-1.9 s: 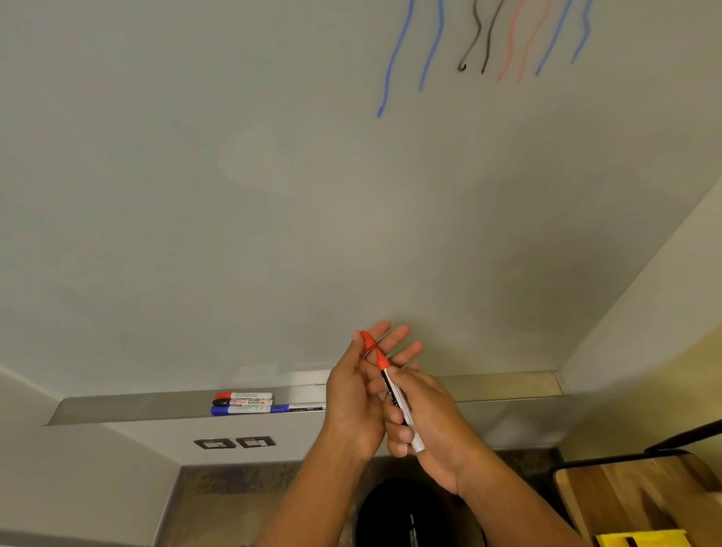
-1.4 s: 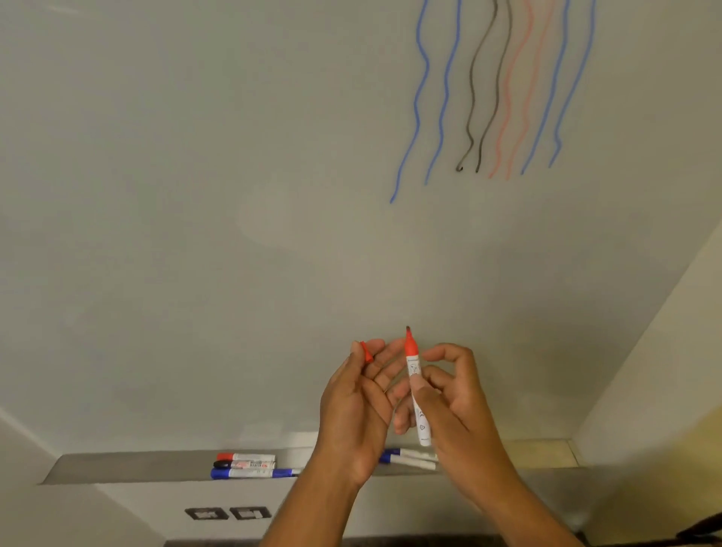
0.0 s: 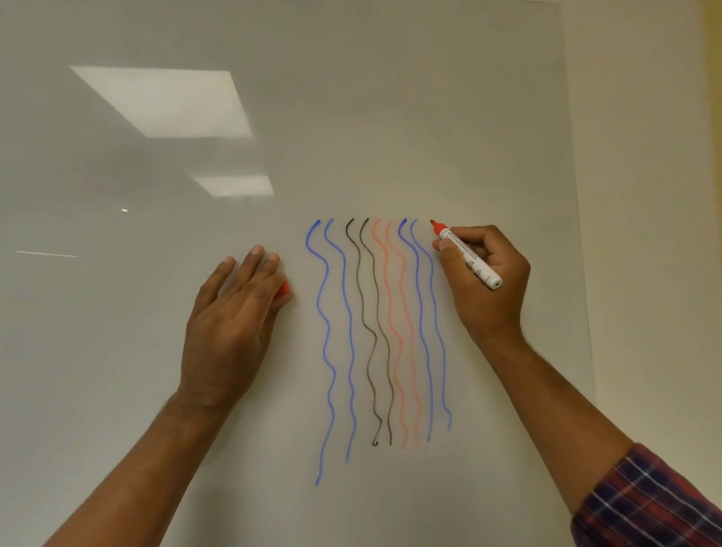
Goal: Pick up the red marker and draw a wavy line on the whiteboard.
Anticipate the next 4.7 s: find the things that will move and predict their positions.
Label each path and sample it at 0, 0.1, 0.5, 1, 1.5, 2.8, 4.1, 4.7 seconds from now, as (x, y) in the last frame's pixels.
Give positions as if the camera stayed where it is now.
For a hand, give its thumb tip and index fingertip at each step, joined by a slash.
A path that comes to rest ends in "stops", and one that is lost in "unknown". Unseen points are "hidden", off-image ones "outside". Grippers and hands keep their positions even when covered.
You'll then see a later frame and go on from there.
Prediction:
red whiteboard marker: (468, 256) (467, 255) (464, 253) (498, 351) (504, 467) (471, 249) (521, 467) outside
red marker cap: (283, 290) (282, 290) (283, 290) (281, 291) (280, 291) (281, 294) (266, 309) (272, 449)
left hand: (273, 292)/(265, 268) (272, 292)/(265, 268) (273, 294)/(267, 271) (272, 294)/(268, 276) (271, 292)/(265, 274) (271, 297)/(263, 276) (271, 317)/(264, 291) (275, 459)/(286, 452)
right hand: (449, 242)/(451, 239) (448, 241)/(448, 237) (442, 244)/(443, 242) (470, 341)/(470, 340) (474, 455)/(476, 458) (451, 239)/(451, 235) (495, 456)/(492, 447) (439, 532)/(436, 511)

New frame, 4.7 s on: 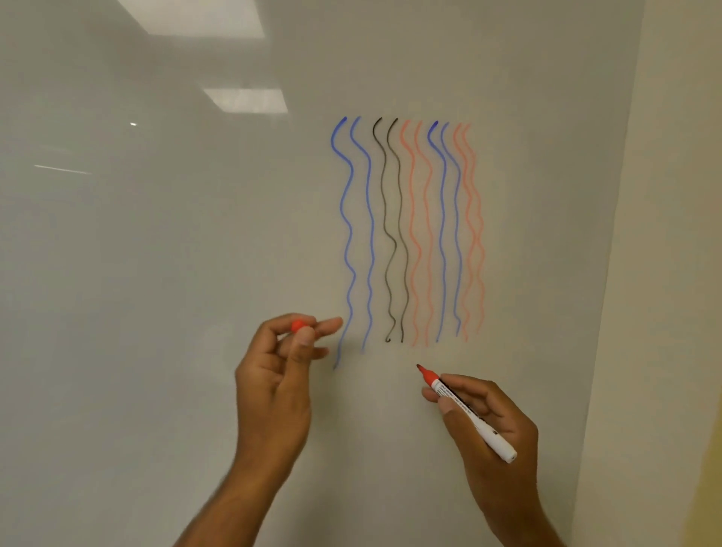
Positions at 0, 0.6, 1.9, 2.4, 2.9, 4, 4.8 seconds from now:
red whiteboard marker: (468, 415) outside outside outside outside outside outside
red marker cap: (300, 327) (331, 462) outside outside hidden outside outside
left hand: (304, 334)/(313, 331) (320, 460)/(341, 446) outside outside outside outside outside
right hand: (442, 403)/(442, 387) (378, 533)/(369, 489) outside outside outside outside outside

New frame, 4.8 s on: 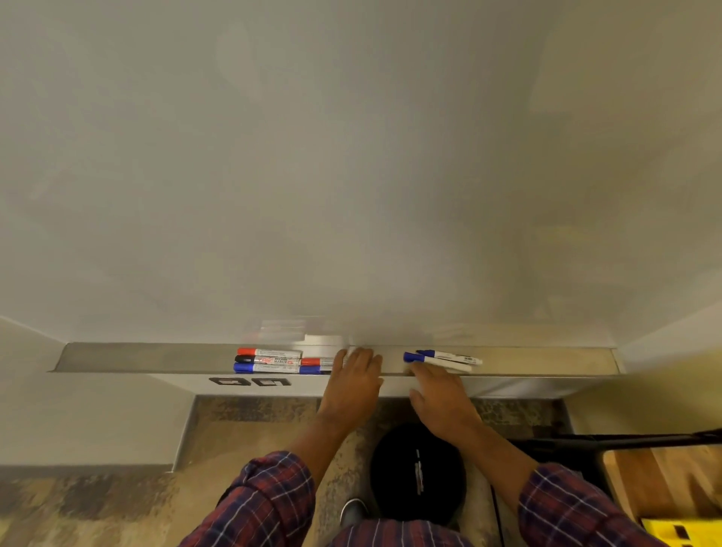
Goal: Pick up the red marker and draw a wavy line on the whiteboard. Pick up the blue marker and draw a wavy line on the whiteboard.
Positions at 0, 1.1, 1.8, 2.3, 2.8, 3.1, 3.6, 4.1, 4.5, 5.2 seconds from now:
blue marker with red logo: (450, 356) (461, 359) (475, 366) (474, 308) outside hidden hidden hidden hidden outside
left hand: (383, 381)/(383, 355) (416, 419)/(407, 372) (417, 405)/(405, 363) (426, 341)/(407, 290) (478, 20)/outside unknown
right hand: (413, 385)/(412, 362) (468, 370)/(465, 353) (478, 374)/(475, 365) (469, 328)/(479, 288) (665, 41)/outside unknown

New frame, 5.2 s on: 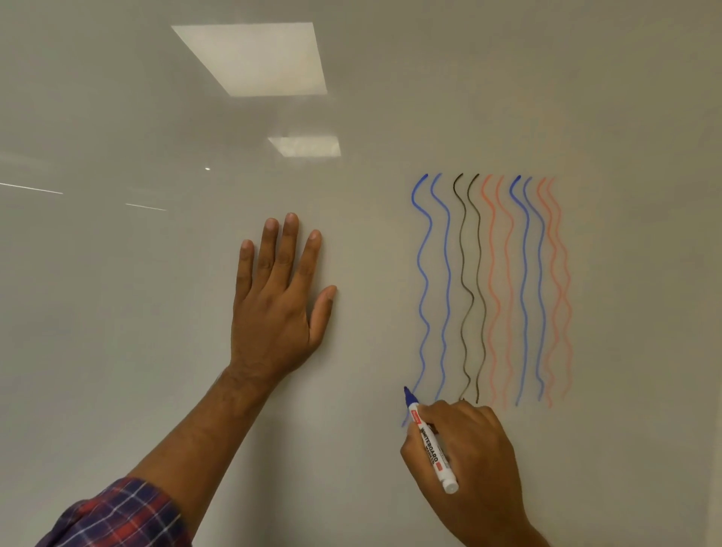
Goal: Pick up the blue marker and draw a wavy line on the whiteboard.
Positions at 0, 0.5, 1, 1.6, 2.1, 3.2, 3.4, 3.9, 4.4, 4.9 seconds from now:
blue marker with red logo: (431, 441) (463, 360) (430, 214) (430, 276) (422, 388) (425, 531) outside outside outside outside
left hand: (323, 283)/(301, 231) (322, 282)/(302, 230) (322, 285)/(303, 232) (323, 285)/(303, 232) (321, 284)/(300, 233) (334, 433)/(319, 380) (350, 512)/(335, 452) outside outside outside
right hand: (416, 430)/(420, 422) (441, 350)/(442, 333) (420, 201)/(417, 196) (414, 273)/(413, 265) (414, 378)/(415, 382) outside/(418, 544) outside outside outside outside

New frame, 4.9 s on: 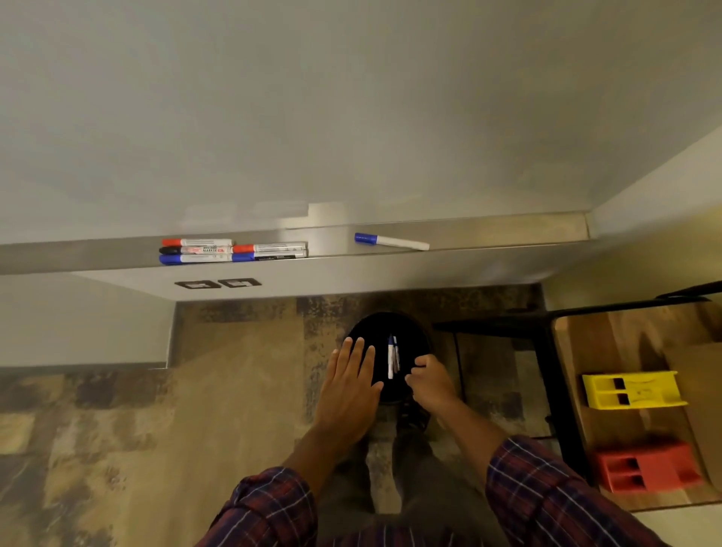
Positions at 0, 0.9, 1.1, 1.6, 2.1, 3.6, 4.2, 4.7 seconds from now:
blue marker with white barrel: (393, 241) (393, 241) (389, 240) (392, 249) (384, 252) (355, 284) (357, 123) hidden
blue marker cap: (365, 238) (365, 238) (365, 237) (370, 249) (364, 224) (291, 192) (186, 40) hidden
left hand: (378, 383)/(367, 349) (376, 310)/(361, 276) (371, 290)/(354, 253) (364, 291)/(350, 247) (337, 221)/(343, 206) (265, 159)/(313, 198) (166, 5)/(235, 14) unknown
right hand: (408, 378)/(414, 362) (402, 274)/(402, 259) (397, 251)/(396, 234) (402, 252)/(392, 243) (383, 255)/(371, 246) (336, 244)/(310, 280) (324, 71)/outside unknown

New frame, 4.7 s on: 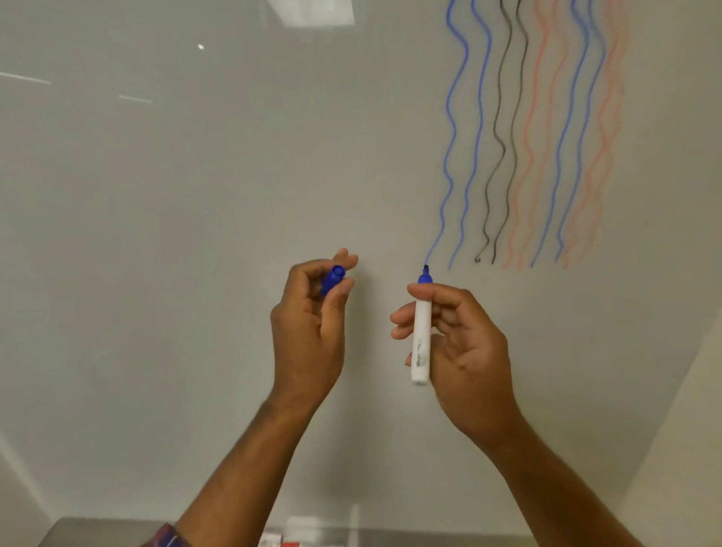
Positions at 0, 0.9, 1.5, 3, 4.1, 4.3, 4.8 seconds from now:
blue marker with white barrel: (422, 327) (480, 45) (476, 26) (430, 307) (458, 38) (443, 79) (450, 194)
blue marker cap: (333, 280) (345, 63) (341, 73) (341, 75) (341, 79) stops
left hand: (342, 275)/(340, 262) (337, 61)/(327, 27) (334, 72)/(324, 29) (334, 77)/(321, 34) (334, 82)/(322, 39) stops
right hand: (415, 326)/(410, 297) (454, 23)/(462, 7) (457, 12)/(460, 9) (419, 292)/(425, 285) (444, 18)/(445, 22) (431, 64)/(433, 65) (440, 184)/(439, 184)

